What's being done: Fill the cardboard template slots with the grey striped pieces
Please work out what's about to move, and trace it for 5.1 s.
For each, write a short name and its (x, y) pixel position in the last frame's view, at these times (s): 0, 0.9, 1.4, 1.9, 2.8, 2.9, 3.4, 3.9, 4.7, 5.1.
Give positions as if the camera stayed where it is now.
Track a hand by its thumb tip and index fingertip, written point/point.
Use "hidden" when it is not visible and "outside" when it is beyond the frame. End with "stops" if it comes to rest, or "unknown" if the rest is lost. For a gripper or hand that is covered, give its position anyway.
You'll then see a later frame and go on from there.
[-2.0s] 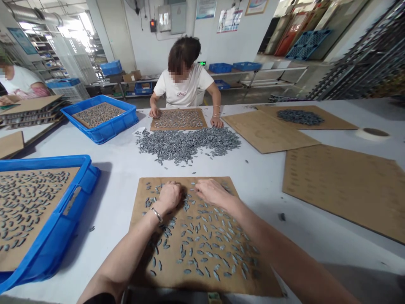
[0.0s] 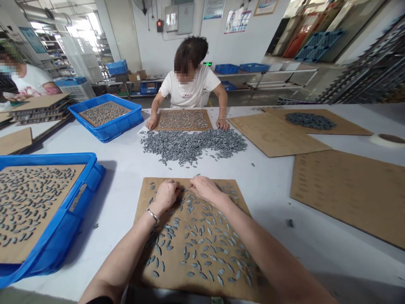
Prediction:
left hand: (177, 190)/(178, 192) (181, 187)/(182, 187) (188, 182)/(190, 184) (169, 189)/(172, 191) (186, 192)/(187, 192) (185, 191)/(187, 191) (185, 196)/(188, 197) (171, 195)/(173, 198) (182, 210)/(183, 213) (186, 209)/(188, 214)
right hand: (192, 189)/(191, 190) (211, 190)/(210, 194) (226, 211)/(224, 217) (199, 200)/(198, 203) (198, 199)/(197, 201) (195, 198)/(194, 200) (202, 195)/(200, 198) (202, 205)/(200, 207) (202, 208)/(200, 213) (218, 201)/(217, 205)

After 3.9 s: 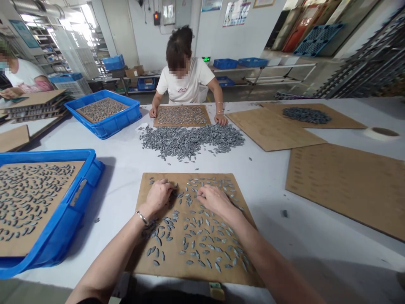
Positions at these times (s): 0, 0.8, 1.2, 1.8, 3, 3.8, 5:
grey striped pieces: (185, 197) (187, 198) (191, 197) (189, 196) (176, 194) (185, 196) (185, 195)
left hand: (170, 189)/(172, 192) (181, 203)/(182, 206) (185, 202)/(187, 207) (179, 201)/(184, 203) (161, 194)/(165, 197) (178, 194)/(176, 194) (176, 196)/(178, 197)
right hand: (200, 198)/(198, 200) (200, 201)/(199, 205) (216, 194)/(215, 197) (205, 194)/(204, 197) (185, 185)/(186, 187) (193, 187)/(193, 190) (192, 191)/(193, 195)

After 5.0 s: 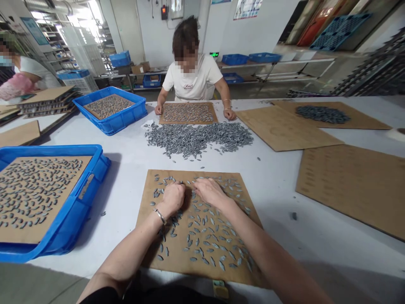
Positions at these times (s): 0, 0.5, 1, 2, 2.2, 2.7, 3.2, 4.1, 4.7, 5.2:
grey striped pieces: (190, 193) (189, 193) (190, 191) (190, 191) (194, 192) (175, 193) (170, 210) (177, 206) (177, 209) (179, 210)
left hand: (181, 193)/(182, 194) (181, 192)/(182, 195) (181, 191)/(182, 193) (181, 191)/(183, 192) (187, 194)/(188, 196) (165, 187)/(167, 191) (148, 203)/(151, 205) (168, 205)/(171, 207) (171, 208)/(172, 211) (169, 211)/(172, 212)
right hand: (197, 189)/(198, 192) (195, 192)/(197, 197) (206, 185)/(204, 187) (203, 194)/(202, 200) (213, 193)/(210, 197) (218, 202)/(214, 206) (187, 194)/(184, 194) (183, 205)/(184, 205) (182, 206)/(184, 211) (185, 206)/(186, 208)

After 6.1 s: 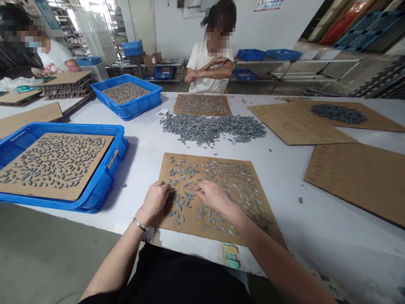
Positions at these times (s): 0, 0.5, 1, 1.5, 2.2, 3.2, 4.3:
grey striped pieces: (182, 198) (187, 200) (188, 201) (186, 199) (189, 198) (190, 197) (196, 207)
left hand: (168, 189)/(171, 193) (180, 202)/(180, 206) (182, 203)/(182, 206) (189, 217)/(188, 222) (185, 203)/(185, 207) (181, 200)/(183, 202) (188, 212)/(187, 217)
right hand: (198, 192)/(198, 193) (197, 206)/(196, 211) (193, 205)/(193, 209) (202, 199)/(203, 203) (196, 199)/(196, 201) (220, 209)/(218, 212) (212, 210)/(210, 215)

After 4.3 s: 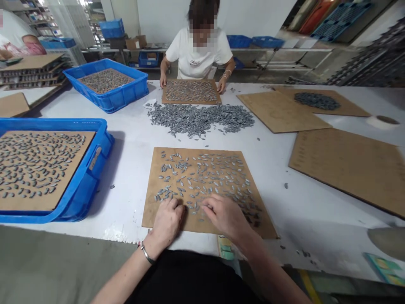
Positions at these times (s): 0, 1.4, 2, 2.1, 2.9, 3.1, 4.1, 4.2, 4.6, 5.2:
grey striped pieces: (189, 203) (170, 195) (177, 193) (174, 193) (167, 199) stops
left hand: (181, 209)/(181, 214) (163, 202)/(166, 205) (175, 198)/(176, 201) (173, 198)/(174, 201) (158, 205)/(161, 207) (165, 212)/(168, 213) (167, 212)/(168, 214) (167, 211)/(168, 215) (165, 210)/(167, 215) (172, 221)/(173, 222)
right hand: (205, 205)/(203, 209) (185, 190)/(186, 194) (182, 188)/(182, 190) (180, 187)/(181, 190) (187, 196)/(188, 203) (177, 204)/(180, 207) (179, 206)/(179, 210) (181, 204)/(181, 209) (181, 216)/(181, 222) (186, 216)/(186, 223)

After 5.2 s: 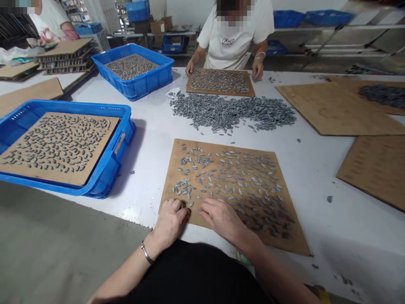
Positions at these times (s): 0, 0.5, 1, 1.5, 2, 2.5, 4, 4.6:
left hand: (188, 212)/(188, 214) (196, 204)/(197, 208) (176, 196)/(179, 195) (171, 190)/(171, 191) (170, 194)/(171, 198) (178, 206)/(179, 211) (171, 194)/(173, 199) (173, 194)/(175, 196)
right hand: (202, 210)/(201, 216) (219, 200)/(217, 203) (203, 195)/(204, 200) (194, 196)/(193, 199) (193, 189)/(192, 193) (204, 186)/(202, 190) (194, 193)/(194, 199) (186, 192)/(188, 198)

